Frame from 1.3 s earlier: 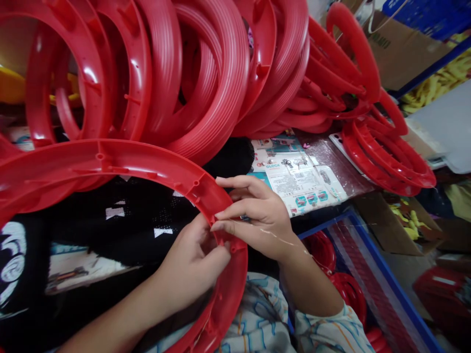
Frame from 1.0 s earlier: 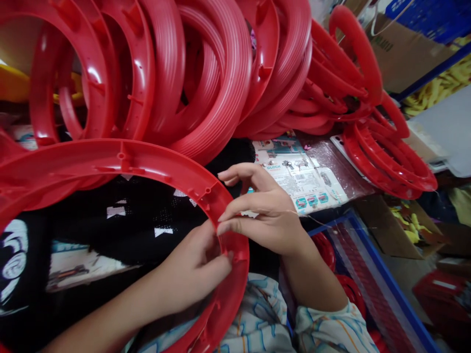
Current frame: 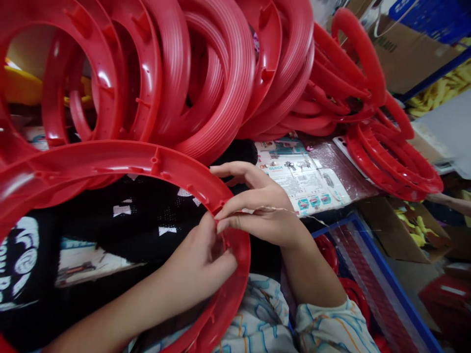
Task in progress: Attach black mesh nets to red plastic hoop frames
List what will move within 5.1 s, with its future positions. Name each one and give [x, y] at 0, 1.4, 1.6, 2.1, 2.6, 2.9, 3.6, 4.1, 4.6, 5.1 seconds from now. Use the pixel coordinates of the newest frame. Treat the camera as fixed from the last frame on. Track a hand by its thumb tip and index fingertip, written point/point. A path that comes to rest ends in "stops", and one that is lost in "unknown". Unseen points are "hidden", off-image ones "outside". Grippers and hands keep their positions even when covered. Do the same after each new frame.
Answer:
red plastic hoop frame: [140, 158] [145, 161] [143, 160] [138, 164] [138, 164] [139, 164] [146, 162] [151, 162] [163, 163] [167, 165]
thin wire LED light string: [272, 209] [253, 203] [271, 213] [263, 209] [263, 212] [264, 212] [282, 235] [288, 238] [294, 251] [274, 199]
left hand: [231, 247]/[235, 226] [233, 238]/[235, 221] [231, 253]/[238, 237] [236, 260]/[241, 248] [230, 232]/[231, 214] [231, 226]/[228, 211] [241, 233]/[240, 220] [245, 235]/[243, 222] [247, 235]/[246, 221] [246, 241]/[242, 220]
right hand: [218, 222]/[216, 220] [216, 222]/[221, 216] [217, 223]/[217, 223] [208, 213]/[212, 216] [210, 210]/[213, 215] [209, 216]/[213, 215] [223, 218]/[234, 224] [226, 222]/[236, 226] [230, 221]/[243, 226] [229, 217]/[231, 218]

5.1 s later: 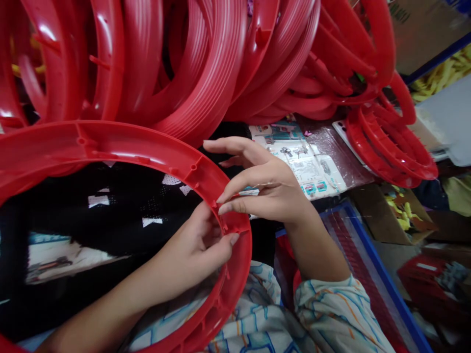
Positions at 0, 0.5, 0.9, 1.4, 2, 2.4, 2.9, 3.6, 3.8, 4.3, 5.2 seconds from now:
red plastic hoop frame: [140, 145] [133, 146] [124, 143] [102, 125] [91, 139] [77, 140] [74, 142] [71, 144] [70, 141] [69, 123] [92, 141]
thin wire LED light string: [269, 185] [243, 177] [261, 183] [231, 181] [208, 191] [247, 154] [284, 154] [255, 176] [262, 185] [276, 198] [285, 253]
left hand: [238, 230]/[234, 208] [240, 230]/[242, 210] [242, 228]/[243, 205] [225, 209]/[227, 198] [225, 235]/[231, 221] [221, 213]/[219, 200] [221, 245]/[224, 240] [232, 243]/[236, 234] [226, 243]/[230, 230] [225, 231]/[228, 226] [226, 247]/[234, 242]
right hand: [217, 206]/[220, 206] [209, 206]/[213, 202] [206, 199]/[210, 196] [203, 194]/[205, 189] [186, 195]/[189, 195] [187, 197]/[187, 197] [179, 205]/[187, 198] [182, 200]/[187, 200] [182, 197]/[187, 199] [203, 223]/[196, 220] [210, 233]/[218, 233]

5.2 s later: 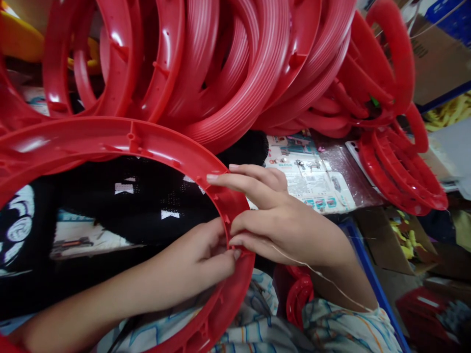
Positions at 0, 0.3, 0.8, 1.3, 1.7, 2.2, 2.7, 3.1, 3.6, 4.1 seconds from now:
red plastic hoop frame: [140, 137] [130, 131] [134, 133] [135, 135] [129, 134] [121, 135] [128, 135] [114, 133] [118, 135] [121, 133]
thin wire LED light string: [302, 265] [285, 262] [306, 258] [268, 216] [272, 210] [253, 209] [305, 245] [271, 210] [302, 217] [285, 230]
left hand: [241, 251]/[248, 247] [242, 251]/[250, 246] [244, 248]/[259, 244] [245, 251]/[253, 220] [254, 239]/[256, 208] [240, 250]/[243, 225] [246, 237]/[251, 225] [247, 230]/[251, 208] [239, 243]/[245, 233] [241, 242]/[247, 232]
right hand: [231, 235]/[236, 237] [237, 236]/[243, 248] [236, 233]/[243, 242] [239, 225]/[239, 220] [228, 218]/[233, 214] [226, 221]/[229, 217] [228, 213]/[230, 213] [227, 216]/[230, 212] [233, 232]/[238, 222] [237, 225]/[243, 226]

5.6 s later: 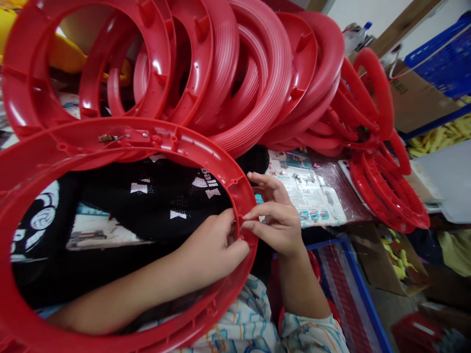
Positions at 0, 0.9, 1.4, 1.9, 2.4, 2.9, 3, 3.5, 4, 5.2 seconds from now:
red plastic hoop frame: [140, 134] [142, 142] [137, 142] [151, 142] [148, 141] [150, 139] [145, 139] [136, 140] [137, 141] [113, 145]
thin wire LED light string: [276, 225] [257, 217] [273, 224] [264, 217] [274, 216] [308, 215] [319, 228] [284, 260] [308, 257] [288, 267]
left hand: [246, 239]/[251, 229] [252, 235]/[256, 218] [243, 253]/[249, 248] [251, 229]/[251, 218] [251, 234]/[254, 227] [252, 238]/[256, 232] [250, 240]/[256, 233] [255, 244]/[258, 237] [260, 240]/[258, 238] [256, 243]/[255, 241]
right hand: [242, 223]/[244, 219] [236, 221]/[242, 216] [232, 216]/[236, 215] [235, 213]/[240, 214] [247, 223]/[240, 220] [250, 214]/[247, 221] [251, 213]/[248, 219] [256, 212]/[254, 220] [260, 217]/[256, 226] [262, 219]/[244, 218]

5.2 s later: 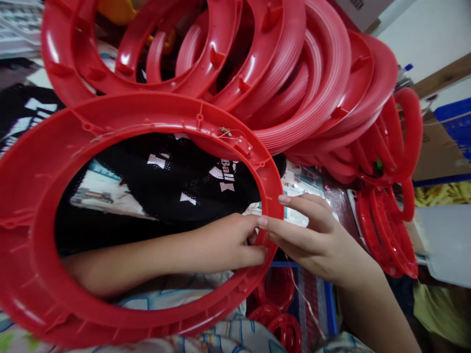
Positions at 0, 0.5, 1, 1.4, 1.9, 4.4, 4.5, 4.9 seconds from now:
red plastic hoop frame: [151, 114] [138, 112] [197, 120] [218, 130] [206, 127] hidden [252, 172] [245, 155]
thin wire LED light string: [296, 287] [254, 269] [232, 280] [253, 249] [253, 259] hidden [268, 229] [245, 263]
left hand: [262, 252]/[261, 250] [261, 250]/[267, 249] [260, 249]/[267, 238] [256, 260]/[266, 250] [256, 256]/[262, 260] unknown
right hand: [279, 231]/[262, 225] [273, 232]/[254, 227] [255, 235]/[246, 228] [266, 242]/[266, 242] [265, 249]/[257, 243] unknown

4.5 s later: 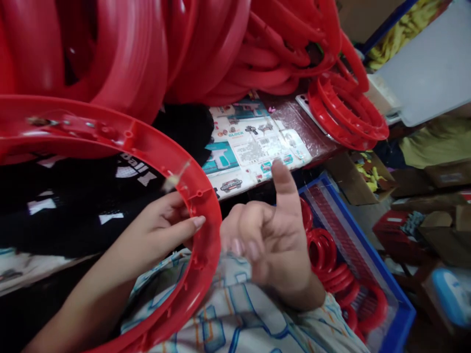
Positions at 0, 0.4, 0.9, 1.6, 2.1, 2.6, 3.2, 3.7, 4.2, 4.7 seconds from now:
red plastic hoop frame: [118, 133] [52, 115] outside outside outside outside [8, 98] outside outside outside
thin wire LED light string: [175, 181] [181, 226] [176, 242] [191, 236] [189, 233] [193, 234] [197, 212] [181, 203] [171, 200] [160, 193]
left hand: [210, 217]/[209, 210] [203, 226]/[209, 218] [179, 266]/[189, 260] [184, 259]/[197, 259] [189, 252]/[198, 258] [191, 252]/[200, 256] [195, 252]/[210, 231] [194, 208]/[198, 185] [197, 222]/[200, 197] [182, 194]/[181, 169]
right hand: [212, 262]/[260, 166] [199, 233]/[184, 224] [183, 247]/[187, 239] [197, 243]/[213, 245] [203, 239]/[218, 243] [196, 216]/[212, 225] [199, 197]/[203, 209] [183, 180]/[201, 189] [163, 169]/[182, 180] [149, 168]/[176, 170]

